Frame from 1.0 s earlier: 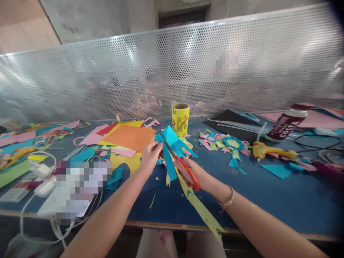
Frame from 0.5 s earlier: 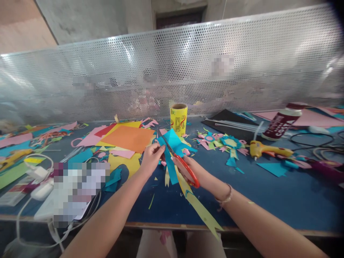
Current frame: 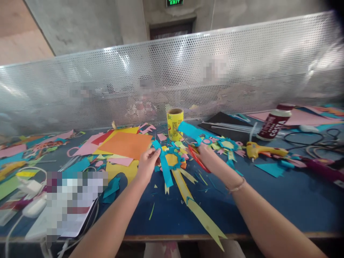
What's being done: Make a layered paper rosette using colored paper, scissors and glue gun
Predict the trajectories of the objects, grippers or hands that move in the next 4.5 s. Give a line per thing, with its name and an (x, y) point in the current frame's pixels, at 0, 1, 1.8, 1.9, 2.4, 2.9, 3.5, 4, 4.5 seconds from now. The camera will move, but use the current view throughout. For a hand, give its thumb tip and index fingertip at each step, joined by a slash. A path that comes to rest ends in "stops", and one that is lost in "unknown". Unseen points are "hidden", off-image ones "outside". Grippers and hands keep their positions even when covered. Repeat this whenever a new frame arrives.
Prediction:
red and yellow scissors: (197, 157) (214, 160) stops
narrow blue paper strip: (164, 164) (169, 168) (172, 154) (172, 154) (168, 160) (170, 158) (177, 158) stops
left hand: (162, 149)/(160, 158) (168, 154)/(164, 157) (169, 154)/(169, 156) (168, 153)/(168, 156) (166, 150)/(161, 153) (174, 157)/(170, 155) (176, 158)/(169, 157) (181, 162)/(171, 161) (182, 164)/(174, 162)
right hand: (187, 150)/(190, 152) (179, 169)/(166, 170) (173, 159)/(177, 164) (176, 158)/(178, 165) (175, 165)/(174, 159) (176, 164)/(176, 166) (177, 157)/(179, 157) (180, 153)/(180, 155) (178, 154)/(179, 156)

